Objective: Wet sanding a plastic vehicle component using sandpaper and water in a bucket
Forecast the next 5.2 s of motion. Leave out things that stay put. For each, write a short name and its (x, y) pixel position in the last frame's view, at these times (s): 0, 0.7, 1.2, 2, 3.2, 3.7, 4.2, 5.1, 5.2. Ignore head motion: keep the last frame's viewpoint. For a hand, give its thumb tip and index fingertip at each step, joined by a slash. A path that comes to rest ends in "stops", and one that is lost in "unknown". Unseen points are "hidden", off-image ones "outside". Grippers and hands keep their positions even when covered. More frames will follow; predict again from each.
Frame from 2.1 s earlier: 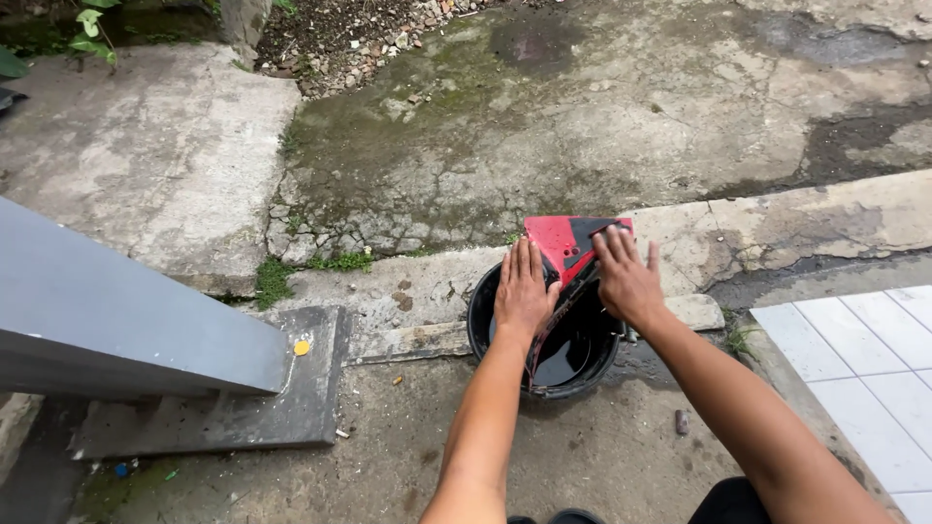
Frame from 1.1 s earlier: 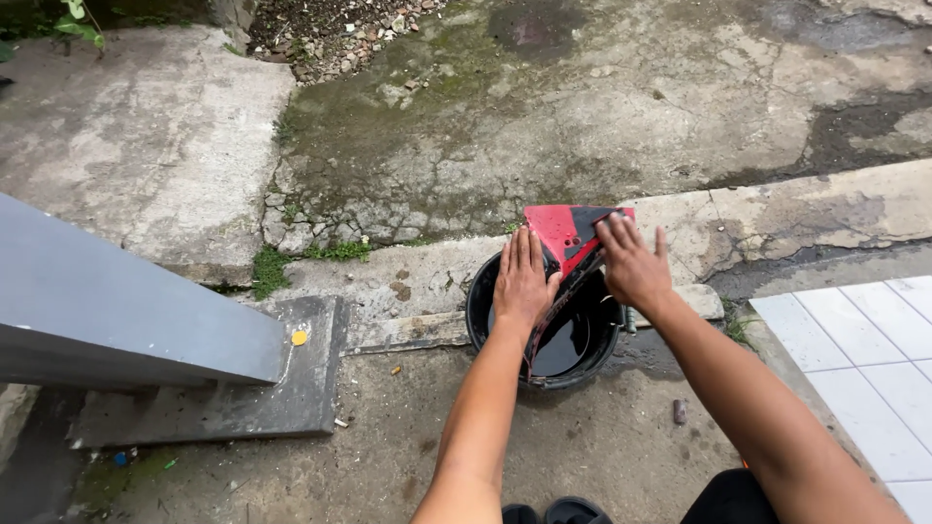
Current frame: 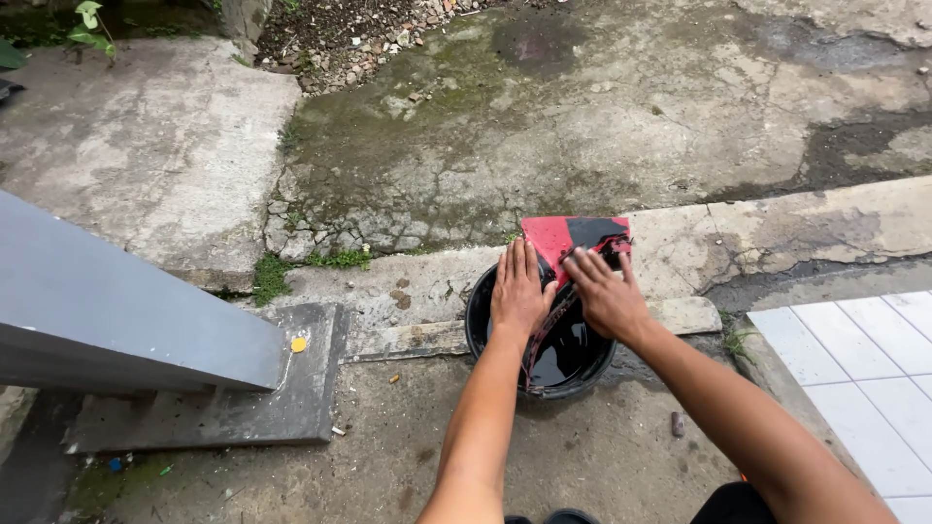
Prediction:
small piece of sandpaper: (585, 259) (599, 246) (588, 256) (615, 232) (616, 230) (612, 230) (577, 258) (595, 245) (577, 261)
right hand: (574, 288)/(563, 262) (587, 276)/(580, 248) (579, 284)/(572, 257) (603, 263)/(602, 232) (603, 260)/(605, 231) (601, 261)/(597, 231) (569, 286)/(560, 260) (604, 291)/(577, 248) (593, 306)/(562, 264)

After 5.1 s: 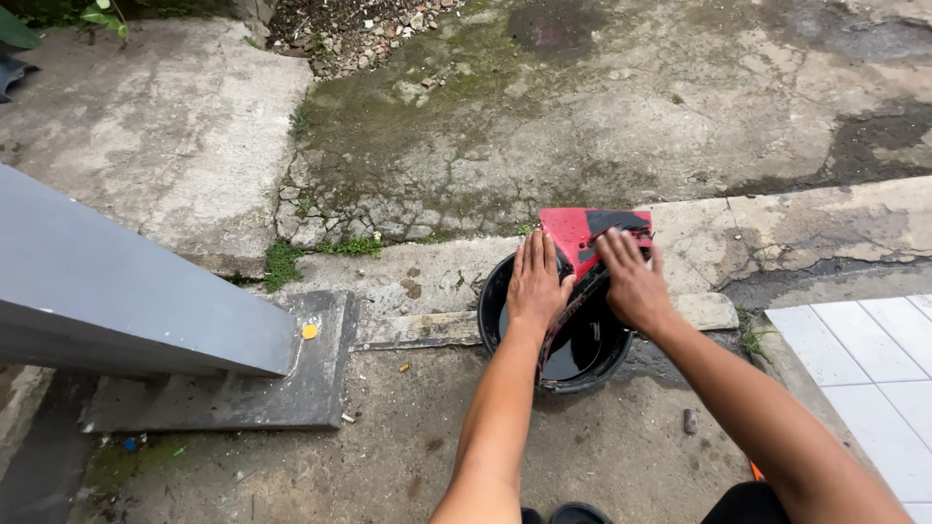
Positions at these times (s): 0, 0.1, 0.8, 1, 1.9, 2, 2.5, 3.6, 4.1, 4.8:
small piece of sandpaper: (615, 239) (596, 255) (603, 253) (631, 227) (607, 249) (615, 244) (598, 254) (593, 256) (612, 246) (593, 255)
right hand: (622, 286)/(596, 241) (611, 301)/(579, 257) (621, 293)/(590, 252) (638, 269)/(618, 227) (620, 290)/(593, 249) (629, 287)/(598, 244) (613, 294)/(583, 255) (606, 300)/(578, 258) (621, 291)/(597, 248) (608, 295)/(578, 258)

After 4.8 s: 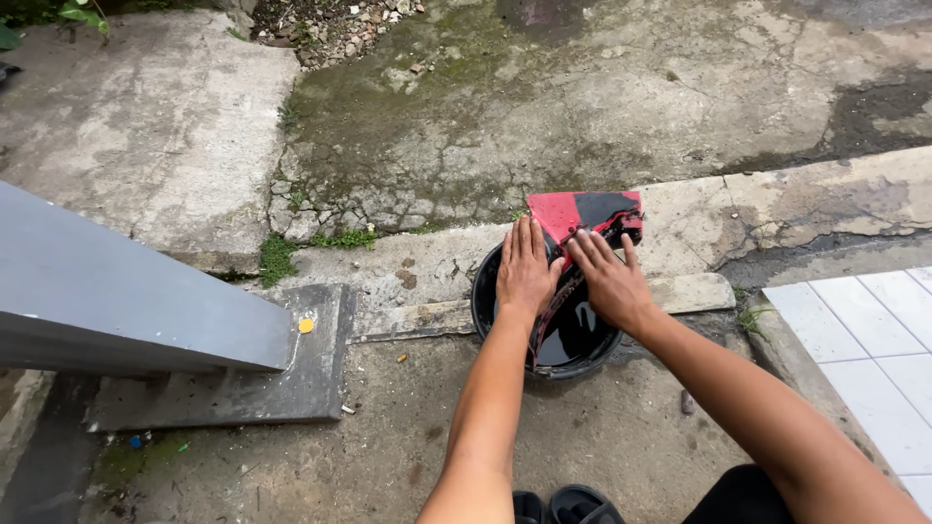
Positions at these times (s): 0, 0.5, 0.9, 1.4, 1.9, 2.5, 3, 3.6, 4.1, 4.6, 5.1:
small piece of sandpaper: (584, 240) (584, 245) (597, 232) (606, 224) (605, 223) (597, 229) (586, 240) (586, 238) (587, 238) (593, 240) (583, 246)
right hand: (600, 280)/(569, 244) (595, 288)/(569, 249) (605, 277)/(581, 234) (615, 265)/(590, 223) (614, 268)/(587, 224) (608, 274)/(580, 229) (600, 285)/(570, 242) (601, 282)/(570, 240) (603, 282)/(571, 239) (599, 291)/(579, 242) (585, 299)/(566, 248)

